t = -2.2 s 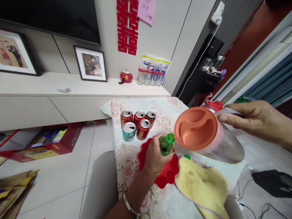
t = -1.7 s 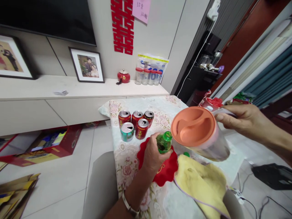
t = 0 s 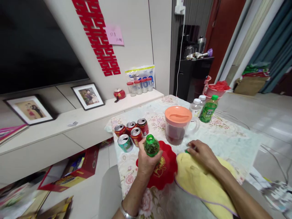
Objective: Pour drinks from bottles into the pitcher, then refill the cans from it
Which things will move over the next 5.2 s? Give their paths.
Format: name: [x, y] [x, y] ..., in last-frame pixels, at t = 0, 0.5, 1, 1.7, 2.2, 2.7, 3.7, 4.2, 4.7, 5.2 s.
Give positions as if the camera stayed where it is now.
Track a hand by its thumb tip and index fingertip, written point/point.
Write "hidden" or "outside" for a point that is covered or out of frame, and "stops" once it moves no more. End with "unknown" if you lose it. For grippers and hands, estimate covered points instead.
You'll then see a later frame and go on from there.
green bottle cap: [187, 151] [188, 151] [176, 150] hidden hidden hidden [148, 140] stops
right hand: [189, 149]/[190, 149] [187, 151]/[185, 150] [178, 148]/[171, 144] [148, 141]/[144, 145] [147, 140]/[149, 139] [152, 142]/[149, 141] [147, 141]/[147, 142] [145, 142]/[142, 139] [145, 142]/[141, 138] [145, 142]/[143, 135]

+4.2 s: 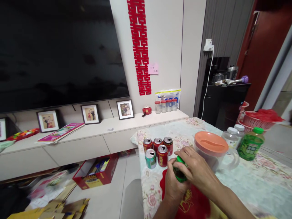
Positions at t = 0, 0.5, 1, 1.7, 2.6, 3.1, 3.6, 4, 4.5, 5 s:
left hand: [191, 177]/[179, 161] [191, 176]/[179, 161] [191, 175]/[179, 161] [190, 176]/[179, 161] [189, 176]/[178, 162] [187, 171]/[178, 161] [189, 174]/[179, 163] [189, 173]/[178, 163] [186, 171]/[178, 162] [191, 177]/[178, 161]
right hand: [177, 161]/[173, 157] [177, 161]/[172, 155] [177, 161]/[174, 153] [178, 162]/[172, 153] [179, 165]/[173, 157] [178, 161]/[176, 156] [182, 162]/[176, 156] [180, 163]/[177, 157] [180, 162]/[177, 156] outside/[218, 213]

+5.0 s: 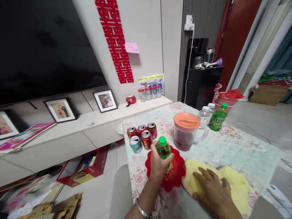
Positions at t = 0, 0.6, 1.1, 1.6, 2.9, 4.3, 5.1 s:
green plastic bottle: [163, 149] [160, 154] hidden hidden [161, 155] stops
green bottle cap: [162, 141] hidden hidden hidden [160, 144] [158, 145] [158, 145]
yellow towel: [217, 184] [165, 148] [161, 157] [166, 154] [188, 168] [187, 167] [178, 162]
right hand: [196, 188]/[191, 174] [171, 145]/[167, 139] [154, 133]/[154, 139] [159, 127]/[159, 137] [166, 152]/[164, 155] [163, 157]/[160, 159] [172, 158]/[167, 148]

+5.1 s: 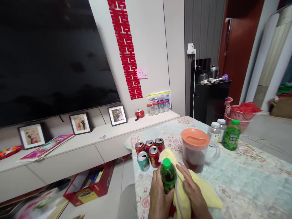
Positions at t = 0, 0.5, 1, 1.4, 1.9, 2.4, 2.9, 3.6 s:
yellow towel: [188, 184] [197, 190] [185, 182] [197, 188] [195, 187] [196, 188] [187, 185] [193, 186]
left hand: [172, 186]/[165, 166] [167, 194]/[164, 170] [170, 188]/[164, 175] [170, 196]/[163, 169] [168, 194]/[165, 170] [168, 194]/[163, 170] [170, 192]/[166, 168] [165, 194]/[162, 166]
right hand: [182, 179]/[176, 167] [175, 183]/[170, 182] [181, 184]/[177, 170] [176, 183]/[170, 181] [177, 185]/[174, 174] [178, 187]/[170, 177] [179, 185]/[176, 173] [182, 193]/[175, 190]

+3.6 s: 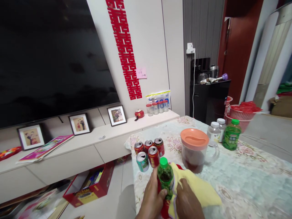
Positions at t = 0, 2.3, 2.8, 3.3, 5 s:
green bottle cap: [163, 161] hidden hidden [167, 167] [164, 165]
yellow towel: [193, 187] [178, 186] [164, 181] [178, 183] [198, 194]
right hand: [181, 194]/[175, 190] [161, 167]/[155, 164] [160, 156]/[159, 164] [168, 159]/[167, 163] [174, 183]/[169, 184]

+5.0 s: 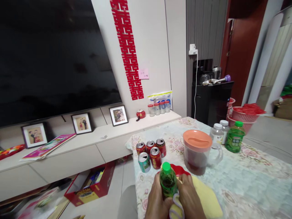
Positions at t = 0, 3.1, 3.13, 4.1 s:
yellow towel: [201, 197] [194, 193] [194, 193] [177, 190]

